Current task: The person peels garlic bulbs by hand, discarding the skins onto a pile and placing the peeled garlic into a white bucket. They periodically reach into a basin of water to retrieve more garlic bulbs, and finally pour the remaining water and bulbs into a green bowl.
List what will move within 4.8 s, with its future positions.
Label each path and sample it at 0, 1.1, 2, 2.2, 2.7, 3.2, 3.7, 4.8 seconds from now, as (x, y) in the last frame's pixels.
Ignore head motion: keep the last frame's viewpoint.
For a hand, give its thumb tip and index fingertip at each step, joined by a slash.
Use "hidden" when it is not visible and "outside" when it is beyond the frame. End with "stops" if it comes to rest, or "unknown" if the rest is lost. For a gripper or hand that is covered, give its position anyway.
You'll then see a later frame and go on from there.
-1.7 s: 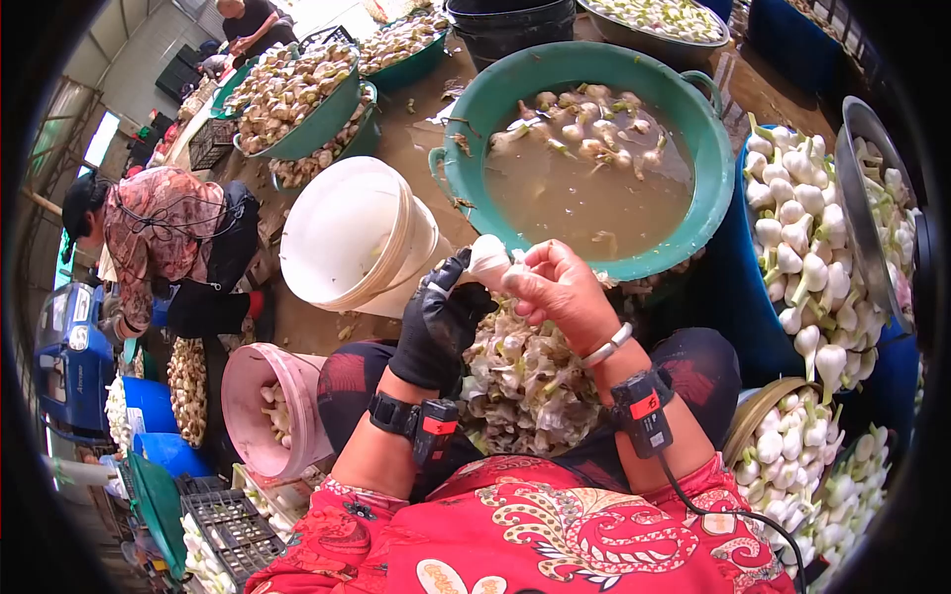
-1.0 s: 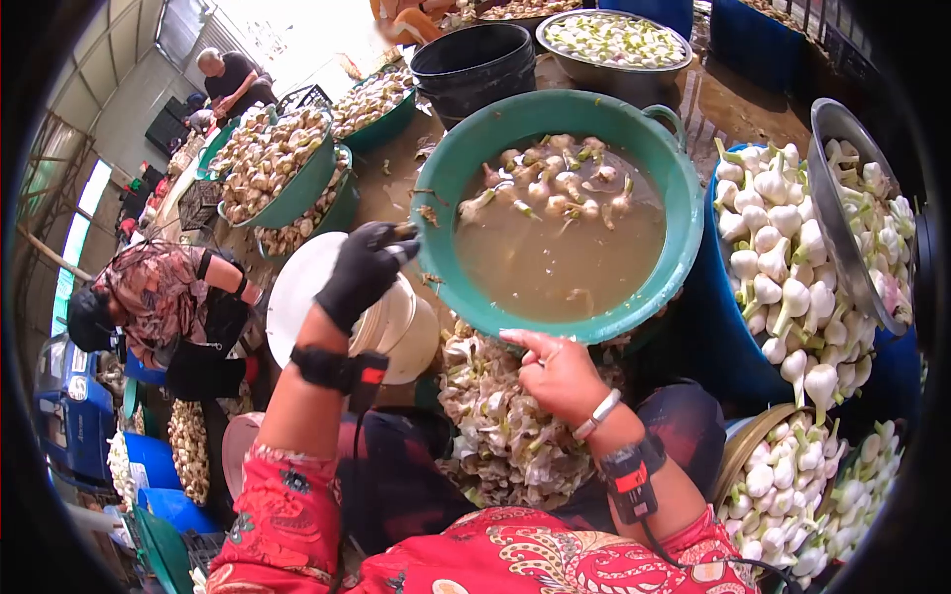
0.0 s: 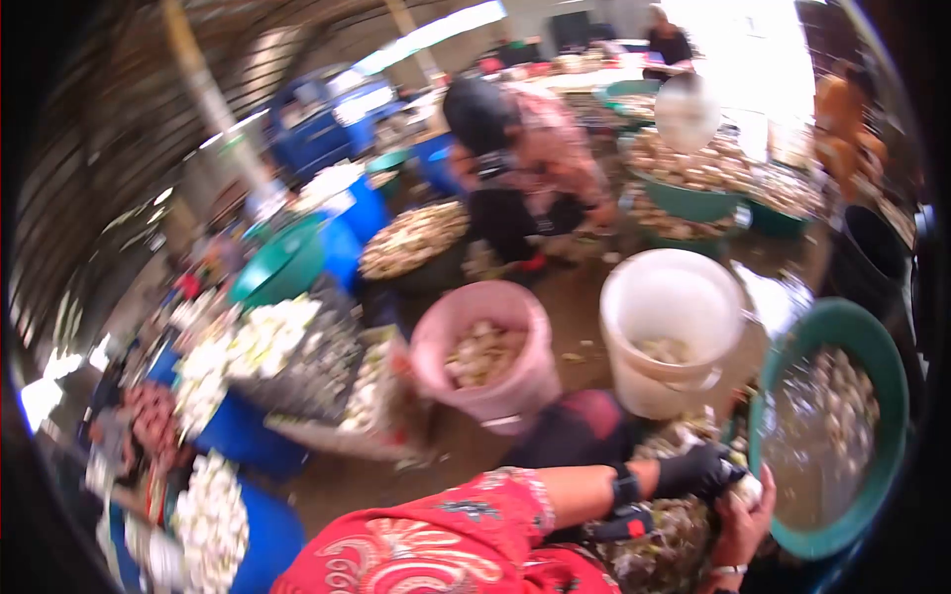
garlic bulb: (744, 489) (719, 495) (726, 427) (716, 415) (747, 418) (683, 351) hidden hidden
left hand: (740, 476)/(739, 479) (718, 475)/(715, 470) (708, 396)/(709, 415) (712, 386)/(725, 394) (743, 391)/(751, 398) (759, 428)/(746, 425) (804, 394)/(810, 383) (796, 460)/(801, 462)
right hand: (734, 495)/(764, 466) (713, 537)/(709, 497) (764, 487)/(768, 469) (788, 500)/(794, 481) (770, 481)/(773, 478) (774, 493)/(774, 484) (803, 497)/(804, 488) (781, 485)/(807, 470)

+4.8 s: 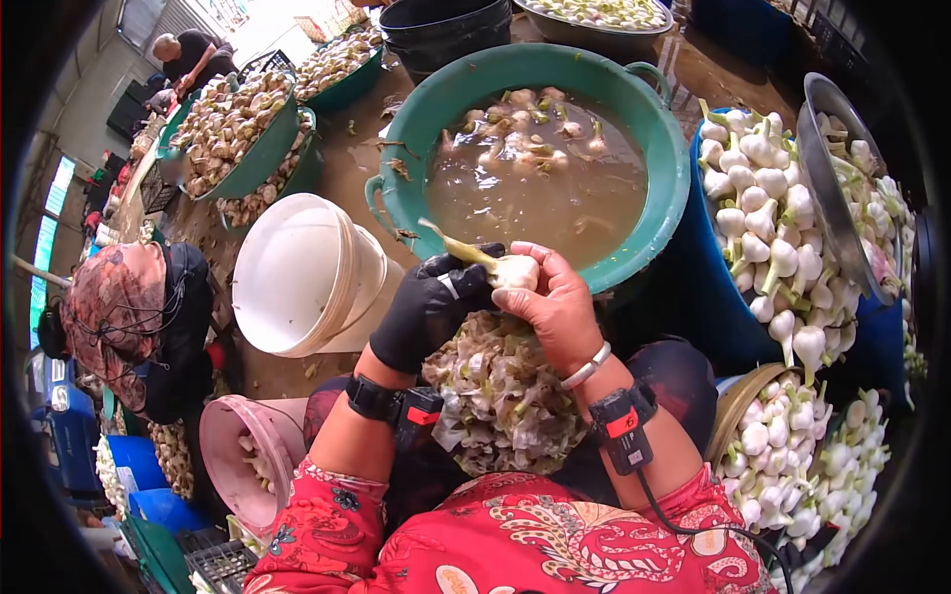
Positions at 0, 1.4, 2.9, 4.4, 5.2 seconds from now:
garlic bulb: (513, 273) (474, 323) (449, 341) (476, 333) (454, 319)
left hand: (476, 267)/(496, 251) (459, 306)/(465, 304) (441, 358)/(432, 333) (439, 325)/(450, 299) (409, 311)/(426, 294)
right hand: (493, 301)/(511, 248) (468, 329)/(454, 347) (464, 340)/(446, 340) (503, 321)/(471, 296) (481, 325)/(457, 328)

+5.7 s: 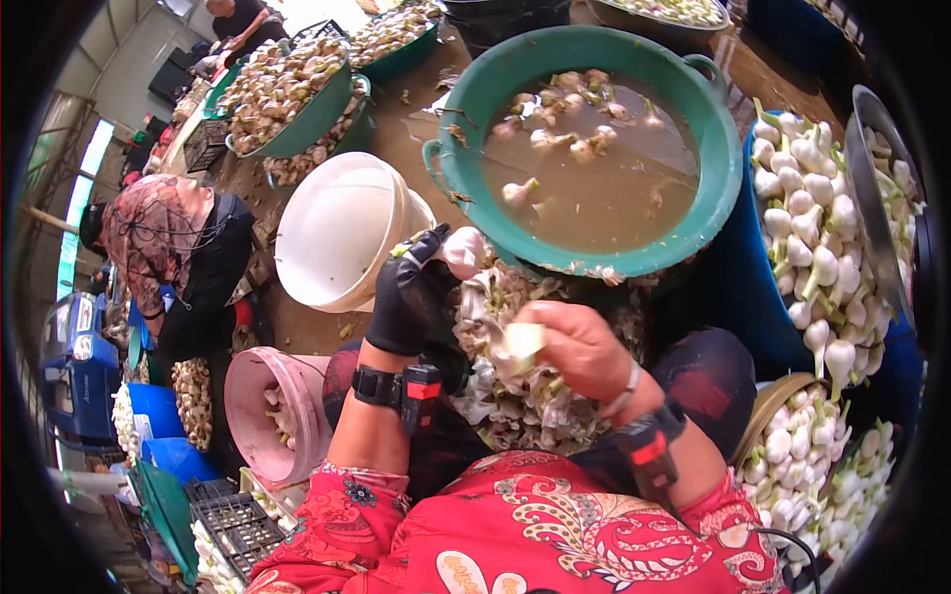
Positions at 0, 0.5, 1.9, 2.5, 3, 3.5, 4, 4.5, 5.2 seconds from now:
garlic bulb: (516, 193) (516, 193) (560, 247) (557, 278) (555, 277) (552, 269) (497, 216) hidden hidden
garlic bulb: (544, 141) (544, 141) (544, 141) (544, 141) (544, 141) (544, 141) (544, 141) (547, 146) (570, 227)
left hand: (445, 252)/(451, 227) (431, 249)/(434, 215) (528, 226)/(545, 224) (524, 258)/(546, 238) (529, 263)/(542, 231) (533, 264)/(543, 241) (466, 207)/(482, 199) (547, 155)/(537, 134) (540, 217)/(550, 211)
right hand: (524, 338)/(509, 342) (540, 271)/(545, 285) (539, 268)/(563, 221) (565, 252)/(545, 265) (571, 254)/(537, 261) (567, 245)/(546, 255) (549, 317)/(547, 295) (570, 261)/(564, 251) (540, 257)/(562, 204)

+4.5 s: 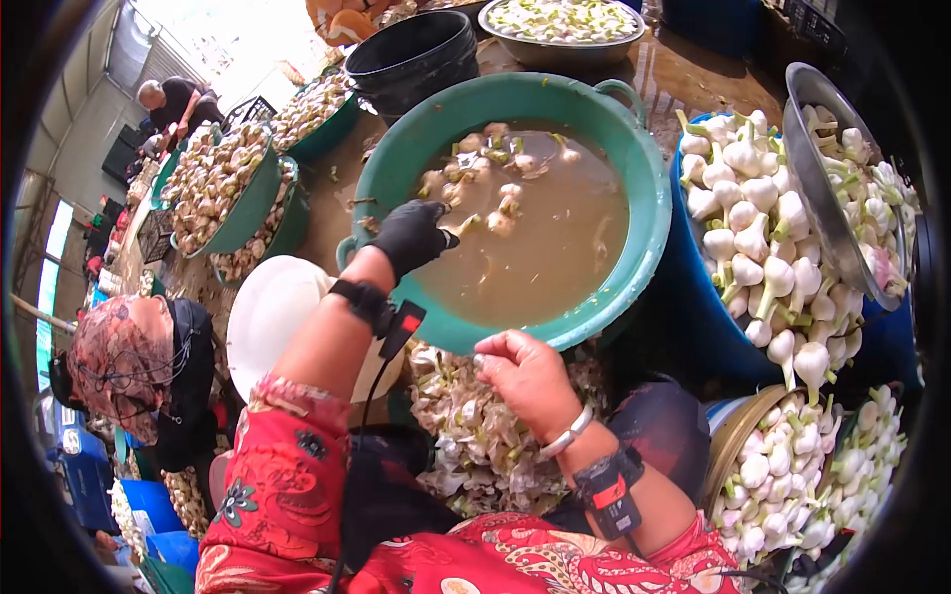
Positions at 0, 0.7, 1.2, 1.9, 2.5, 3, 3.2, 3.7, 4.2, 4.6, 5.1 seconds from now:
garlic bulb: (450, 235) (461, 349) (461, 341) (457, 349) (464, 352) (445, 381) (470, 347) (451, 377) (430, 417) (451, 377) (434, 353)
left hand: (455, 241)/(443, 218) (439, 331)/(454, 316) (435, 330)/(447, 317) (440, 335)/(450, 321) (438, 338)/(452, 316) (429, 346)/(438, 331) (439, 353)/(447, 336) (429, 344)/(448, 335) (440, 343)/(437, 338) (448, 374)/(453, 338) (430, 359)/(427, 332)
right hand: (484, 361)/(478, 351) (447, 371)/(462, 310) (456, 357)/(471, 317) (453, 365)/(475, 314) (452, 371)/(473, 322) (472, 396)/(453, 394) (487, 372)/(476, 341) (464, 369)/(456, 358) (440, 431)/(433, 412) (470, 350)/(458, 325) (468, 357)/(477, 359)

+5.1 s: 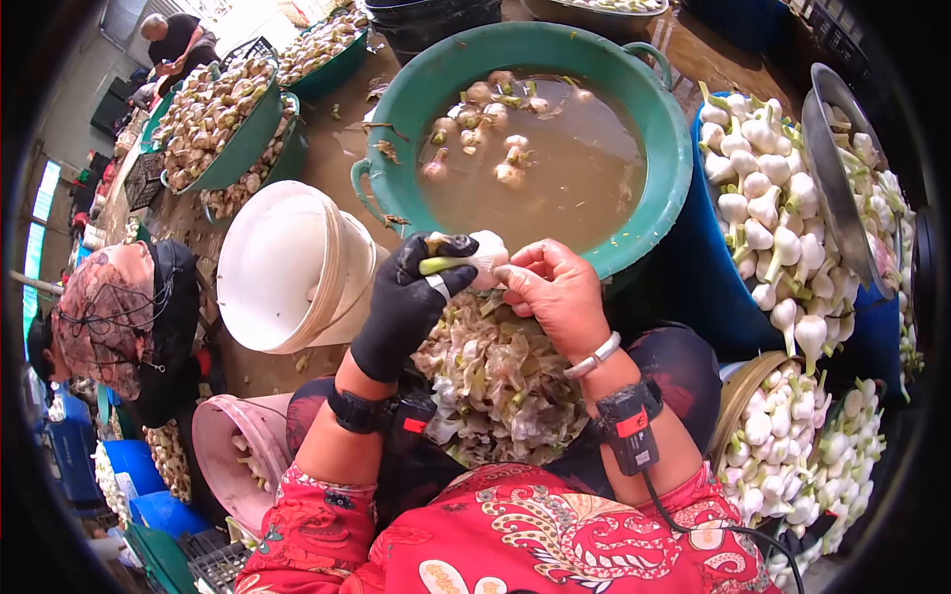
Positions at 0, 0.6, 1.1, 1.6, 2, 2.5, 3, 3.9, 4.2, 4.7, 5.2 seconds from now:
garlic bulb: (508, 174) (508, 174) (508, 174) (526, 175) (529, 263) (498, 271) (510, 291) (489, 298) (496, 287) (493, 289) (502, 258)
left hand: (467, 274)/(464, 246) (492, 276)/(487, 264) (375, 189)/(372, 187) (528, 194)/(528, 183) (447, 246)/(464, 225) (462, 258)/(482, 246) (477, 270)/(493, 254) (469, 280)/(476, 230) (474, 276)/(478, 219) (485, 288)/(490, 229) (480, 295)/(485, 272)
right hand: (504, 276)/(513, 280) (527, 268)/(525, 279) (494, 314)/(496, 321) (548, 256)/(547, 233) (504, 274)/(517, 236) (486, 291)/(496, 246) (516, 266)/(501, 253) (499, 295)/(505, 291) (509, 284)/(512, 264) (501, 296)/(509, 293) (535, 263)/(543, 259)

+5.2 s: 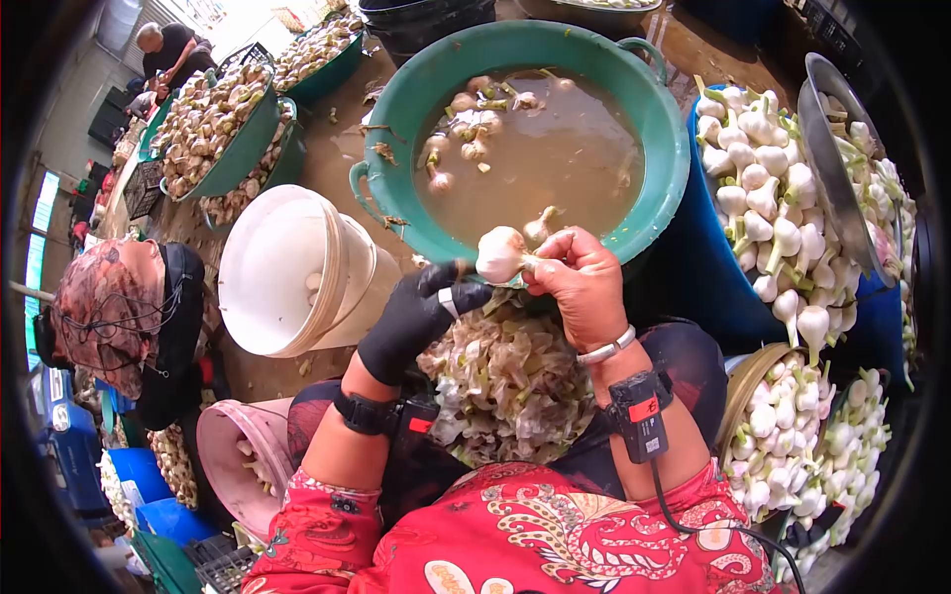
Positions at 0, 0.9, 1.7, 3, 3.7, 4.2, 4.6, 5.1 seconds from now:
garlic bulb: (501, 254) (466, 265) (492, 276) (299, 235) hidden hidden hidden hidden
garlic bulb: (536, 230) (536, 230) (536, 230) (536, 230) (542, 246) (546, 258) (514, 263) (513, 259)
left hand: (480, 293)/(484, 270) (462, 290)/(489, 249) (500, 302)/(491, 251) (293, 250)/(295, 209) (599, 227)/(594, 207) (503, 243)/(518, 248) (478, 255)/(491, 248) (492, 277)/(498, 263)
right hand: (534, 260)/(542, 255) (534, 269)/(535, 271) (520, 280)/(519, 278) (492, 339)/(499, 346) (601, 243)/(599, 212) (522, 279)/(536, 228) (509, 266)/(509, 239) (502, 266)/(509, 242)

